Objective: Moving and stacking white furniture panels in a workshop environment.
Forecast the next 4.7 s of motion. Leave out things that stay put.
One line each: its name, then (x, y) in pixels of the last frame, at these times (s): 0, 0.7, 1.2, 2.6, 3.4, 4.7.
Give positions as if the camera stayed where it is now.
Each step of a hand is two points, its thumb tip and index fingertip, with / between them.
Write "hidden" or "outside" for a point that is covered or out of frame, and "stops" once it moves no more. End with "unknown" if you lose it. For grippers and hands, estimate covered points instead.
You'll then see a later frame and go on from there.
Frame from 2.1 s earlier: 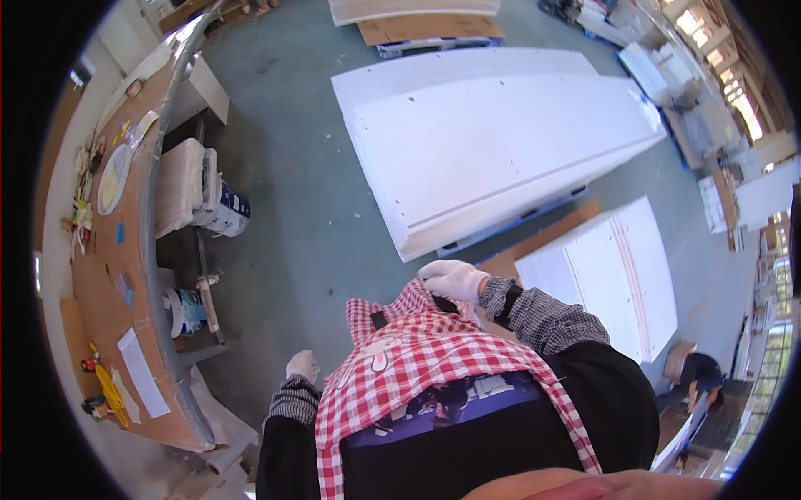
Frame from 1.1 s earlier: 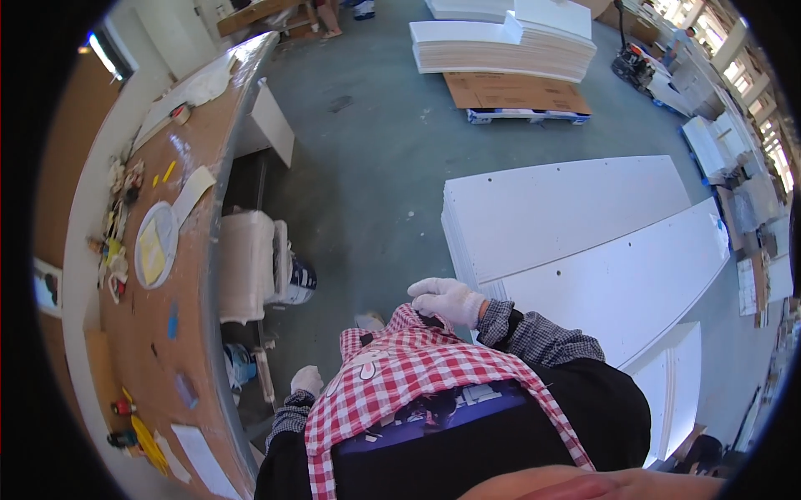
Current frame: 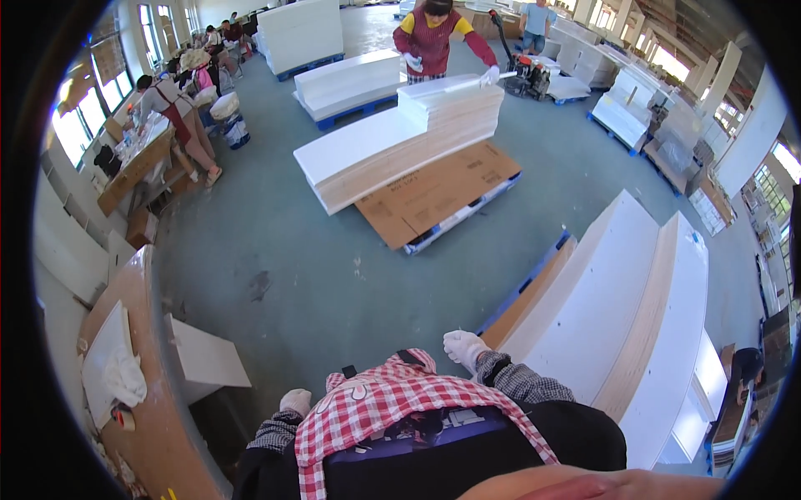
left hand: (310, 402)/(307, 398) (351, 299)/(350, 299) (362, 308)/(358, 306) (378, 314)/(374, 316) (385, 346)/(387, 345) (333, 301)/(334, 298)
right hand: (445, 342)/(442, 341) (496, 325)/(498, 328) (494, 375)/(498, 373) (529, 309)/(530, 308) (519, 285)/(523, 290) (491, 273)/(494, 278)

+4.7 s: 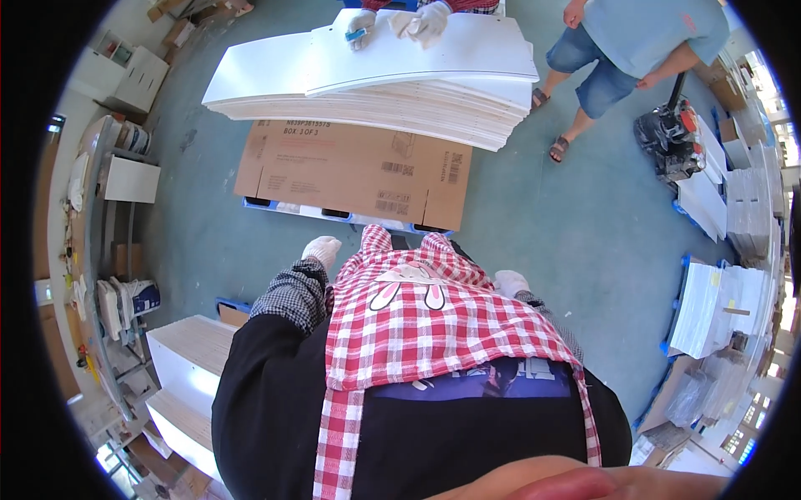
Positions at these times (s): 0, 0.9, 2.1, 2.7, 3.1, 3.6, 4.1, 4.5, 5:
left hand: (333, 251)/(334, 247) (300, 278)/(299, 276) (274, 288)/(273, 288) (311, 353)/(316, 342) (360, 369)/(361, 363) (368, 368)/(365, 368) (364, 369)/(362, 364) (360, 365)/(359, 359) (364, 350)/(362, 343)
right hand: (495, 279)/(496, 284) (459, 303)/(459, 304) (417, 293)/(416, 291) (492, 365)/(491, 366) (540, 333)/(538, 345) (542, 340)/(533, 344) (535, 350)/(532, 357) (571, 297)/(570, 301) (556, 318)/(551, 326)

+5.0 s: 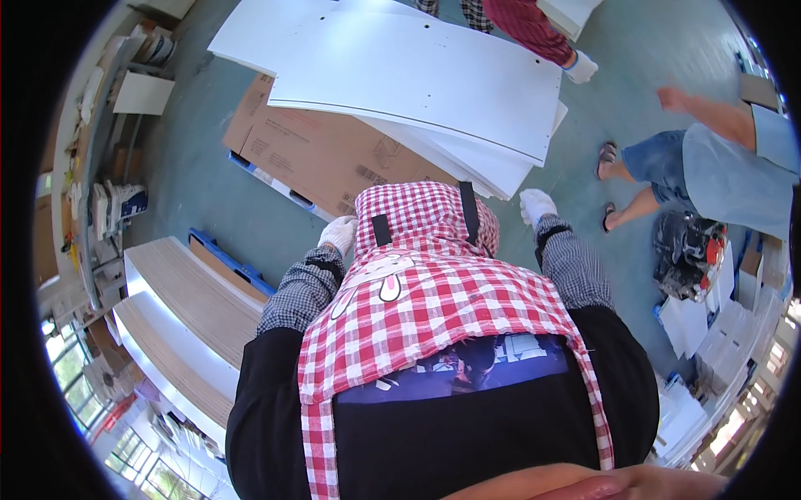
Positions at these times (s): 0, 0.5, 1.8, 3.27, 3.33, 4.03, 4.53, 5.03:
white furniture panel with drilled holes and a groove: (425, 75) (425, 75) (425, 75) (425, 75) (425, 75) (482, 167) (480, 173) (480, 214)
left hand: (355, 224)/(355, 222) (349, 250)/(350, 246) (365, 235)/(363, 229) (378, 189)/(374, 177) (382, 173)/(378, 166) (458, 263)/(447, 246) (312, 170)/(280, 166) (308, 232)/(312, 239)
right hand: (523, 194)/(521, 203) (506, 220)/(502, 223) (512, 201)/(509, 206) (582, 216)/(589, 216) (569, 233)/(576, 232) (595, 288)/(586, 280) (602, 285)/(586, 282) (608, 324)/(592, 311)

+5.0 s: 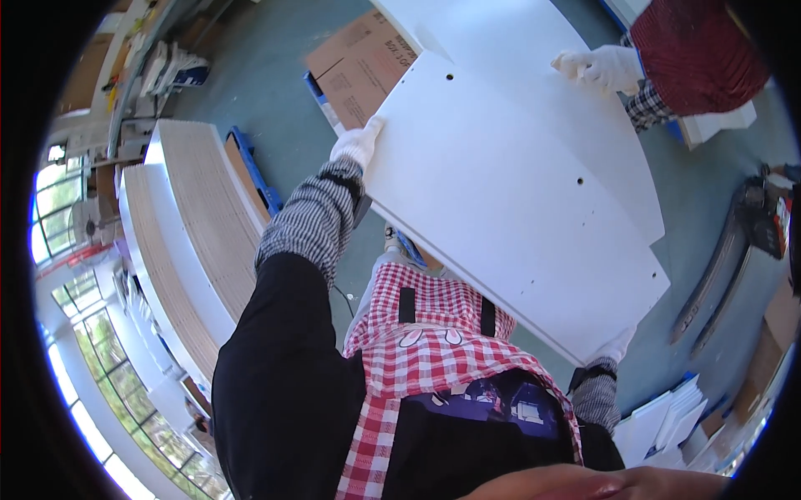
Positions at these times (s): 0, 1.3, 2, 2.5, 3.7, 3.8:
white furniture panel with drilled holes and a groove: (516, 212) (470, 275) (485, 255) (482, 257) (459, 242) (460, 236)
left hand: (377, 118)/(369, 139) (291, 248)/(296, 259) (314, 257)/(328, 265) (304, 257)/(303, 260) (235, 201)/(252, 211) (233, 195)/(250, 205)
right hand: (634, 324)/(616, 313) (638, 317)/(624, 312) (655, 268)/(638, 269) (652, 279)/(638, 280) (622, 345)/(616, 335) (624, 340)/(617, 329)

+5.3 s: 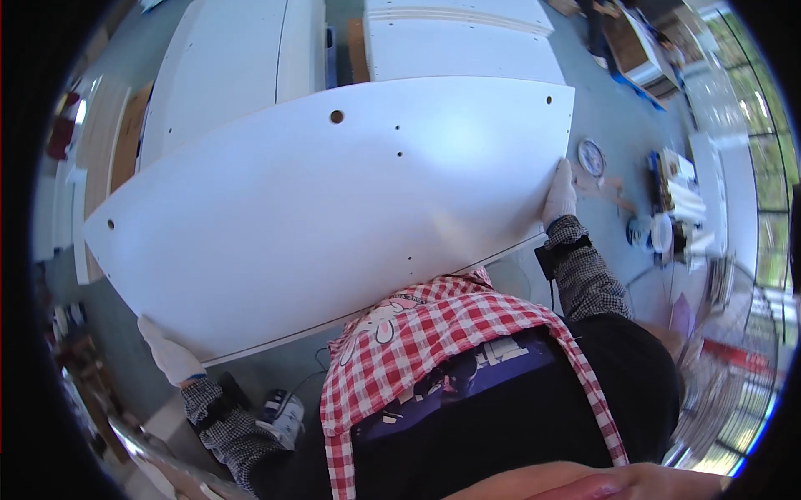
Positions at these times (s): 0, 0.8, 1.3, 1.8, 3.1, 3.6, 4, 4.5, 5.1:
white furniture panel with drilled holes and a groove: (344, 206) (377, 113) (316, 69) (401, 39) outside outside outside outside (291, 67)
left hand: (143, 325)/(146, 316) (212, 150)/(204, 148) (159, 115)/(174, 137) (236, 85)/(217, 104) (232, 70)/(240, 85) (179, 88)/(189, 91) (227, 51)/(230, 63) (175, 94)/(157, 105) (209, 334)/(216, 341)
right hand: (564, 158)/(545, 168) (562, 118)/(553, 135) (535, 43)/(530, 74) (577, 78)/(587, 93) (550, 32)/(541, 54) (524, 28)/(547, 52) (567, 27)/(591, 57) outside/(508, 13) (272, 206)/(286, 197)

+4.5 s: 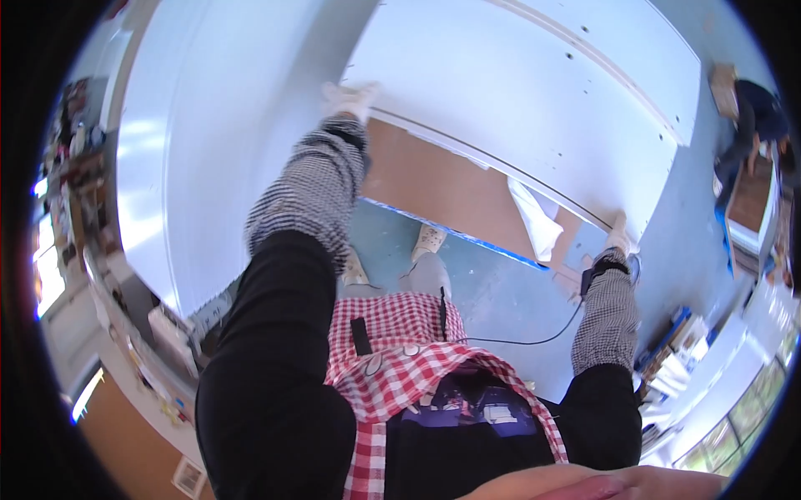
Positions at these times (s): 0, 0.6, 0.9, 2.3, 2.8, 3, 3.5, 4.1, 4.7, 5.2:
white furniture panel with drilled holes and a groove: (532, 97) (498, 170) (498, 170) (498, 170) (498, 170) hidden hidden hidden hidden hidden
left hand: (371, 94)/(335, 81) (291, 321)/(294, 326) (319, 345)/(316, 346) (334, 388)/(332, 386) (329, 367)/(329, 365) (349, 380)/(347, 380) (320, 348)/(321, 347) (308, 202)/(308, 203) (324, 184)/(324, 184) (324, 181)/(321, 181)
right hand: (623, 210)/(630, 244) (429, 261)/(434, 252) (423, 224)/(425, 221) (422, 279)/(434, 288) (421, 275)/(426, 281) (422, 277)/(427, 283) (407, 247)/(409, 251) (455, 251)/(457, 253) (467, 181)/(470, 184) (454, 260)/(460, 261)

